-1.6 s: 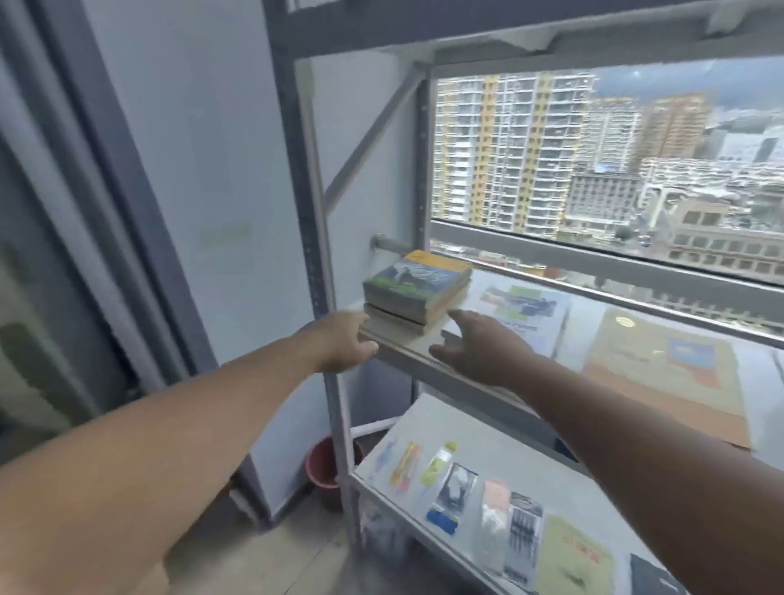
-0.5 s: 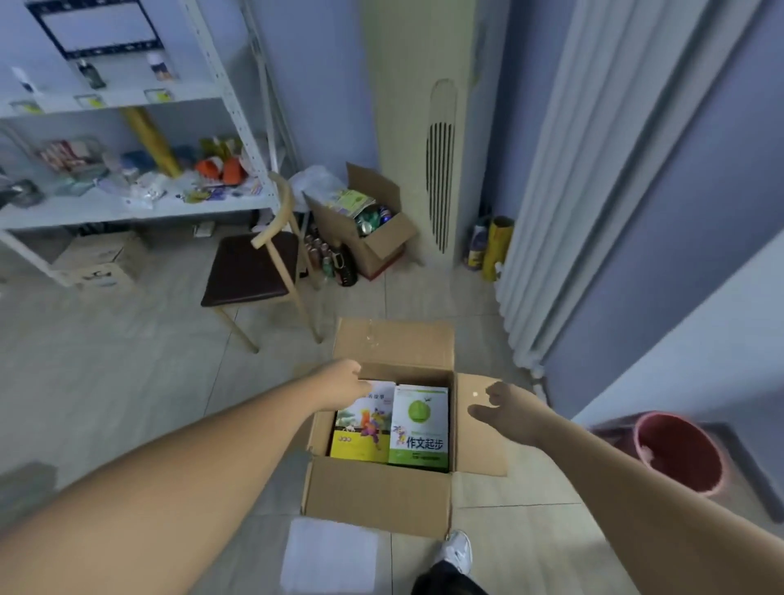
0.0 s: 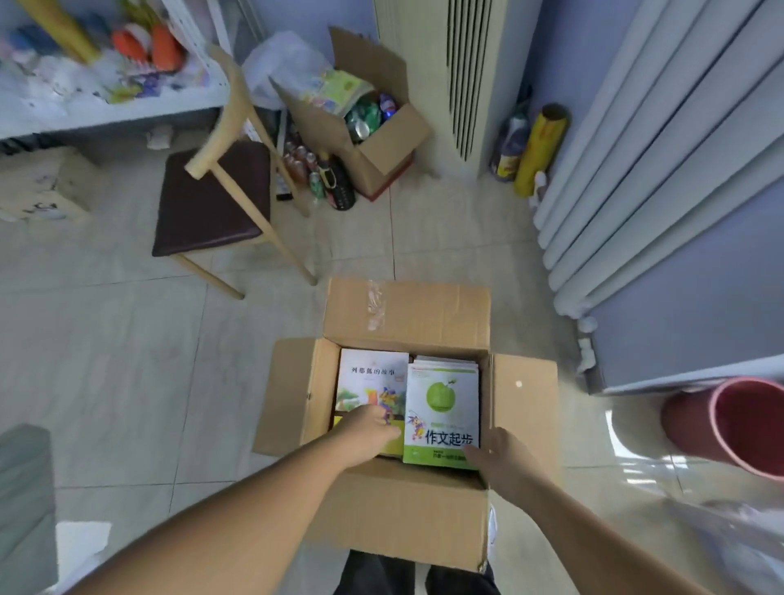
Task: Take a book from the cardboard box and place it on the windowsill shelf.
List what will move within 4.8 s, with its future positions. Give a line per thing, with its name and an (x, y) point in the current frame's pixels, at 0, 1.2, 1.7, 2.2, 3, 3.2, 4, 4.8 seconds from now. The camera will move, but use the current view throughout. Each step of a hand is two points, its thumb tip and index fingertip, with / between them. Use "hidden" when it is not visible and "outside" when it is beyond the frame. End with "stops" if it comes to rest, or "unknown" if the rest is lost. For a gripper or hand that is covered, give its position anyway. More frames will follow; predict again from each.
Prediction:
stack of white and green books: (441, 412) (442, 416) (417, 412) (479, 345) hidden hidden hidden hidden
left hand: (399, 433)/(394, 430) (440, 397)/(433, 392) (404, 391)/(410, 396) (471, 310)/(477, 313) unknown
right hand: (470, 448)/(479, 447) (437, 420)/(464, 419) (418, 411)/(424, 408) (488, 349)/(491, 338) unknown

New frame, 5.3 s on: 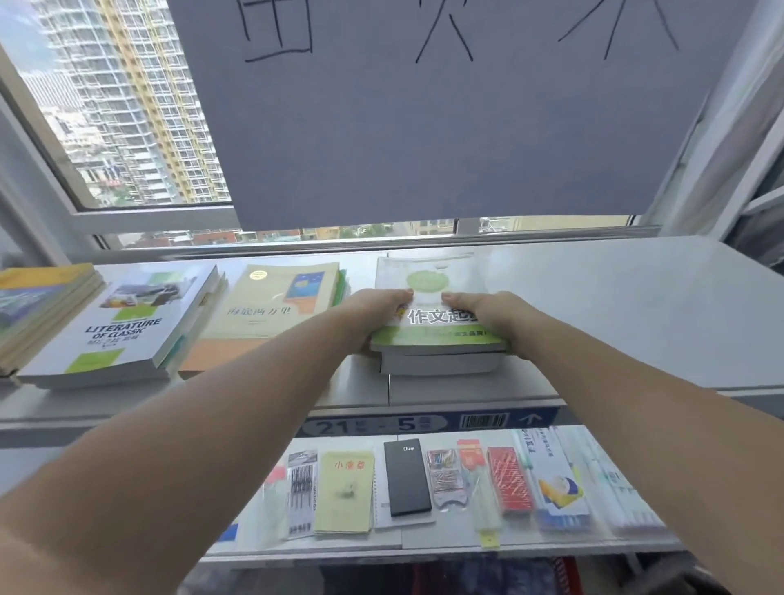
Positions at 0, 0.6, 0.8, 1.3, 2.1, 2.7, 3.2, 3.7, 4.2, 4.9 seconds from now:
left hand: (416, 293)/(406, 314) (329, 294)/(299, 270) (208, 343)/(171, 311) outside unknown
right hand: (436, 299)/(452, 320) (375, 278)/(411, 250) (251, 326)/(284, 280) outside unknown

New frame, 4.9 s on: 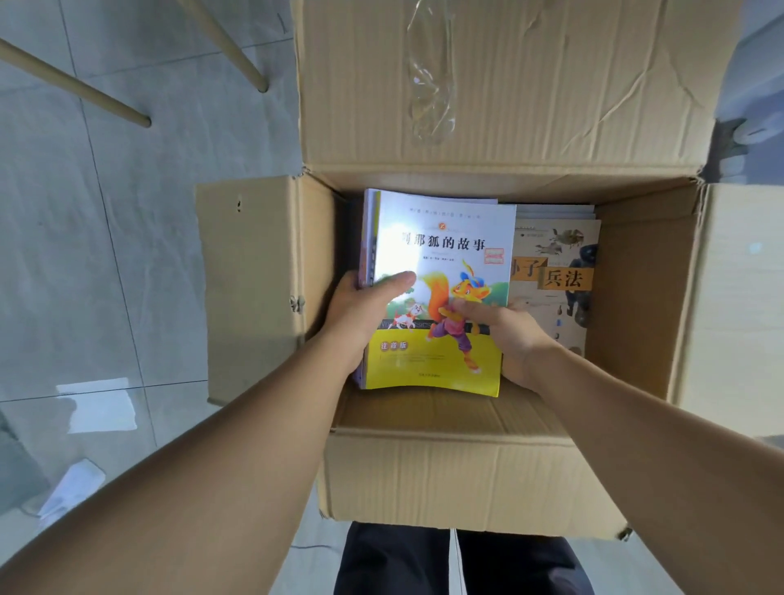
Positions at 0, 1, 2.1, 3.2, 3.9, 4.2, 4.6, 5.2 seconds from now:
stack of white and yellow fox storybooks: (436, 294) (659, 187) hidden hidden hidden hidden hidden hidden
left hand: (412, 278)/(390, 274) (566, 157)/(558, 132) unknown
right hand: (451, 304)/(445, 323) (677, 234)/(672, 223) unknown

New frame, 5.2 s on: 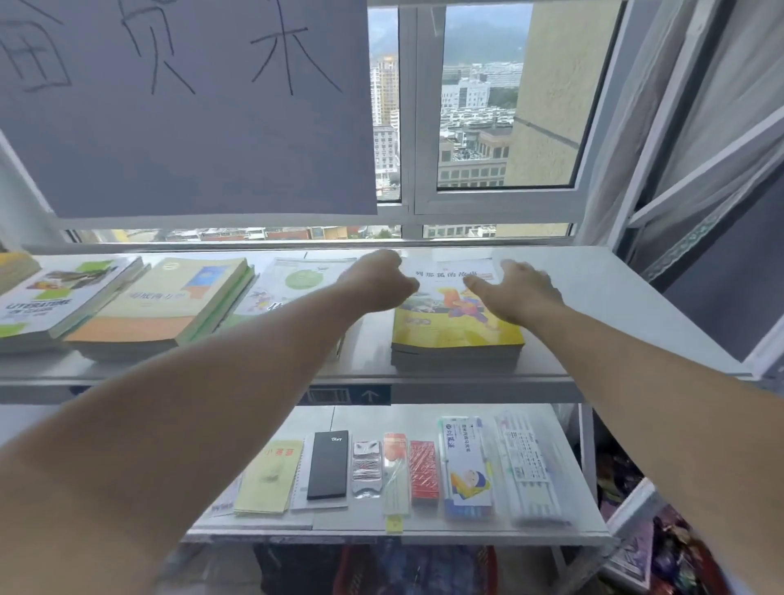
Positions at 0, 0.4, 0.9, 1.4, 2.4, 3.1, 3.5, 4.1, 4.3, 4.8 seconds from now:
left hand: (414, 282)/(395, 265) (255, 317)/(246, 284) outside unknown
right hand: (465, 274)/(502, 268) (334, 303)/(354, 265) outside outside outside outside outside outside outside outside

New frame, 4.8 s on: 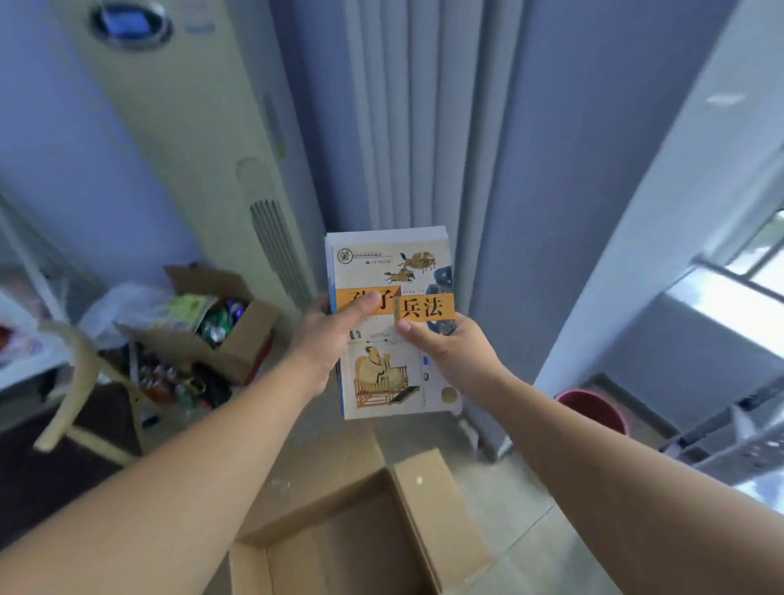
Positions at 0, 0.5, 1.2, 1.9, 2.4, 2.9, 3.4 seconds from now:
stack of Art of War books with orange title band: (394, 324) outside hidden hidden hidden hidden hidden
left hand: (383, 299)/(377, 293) outside unknown
right hand: (397, 321)/(398, 322) outside unknown

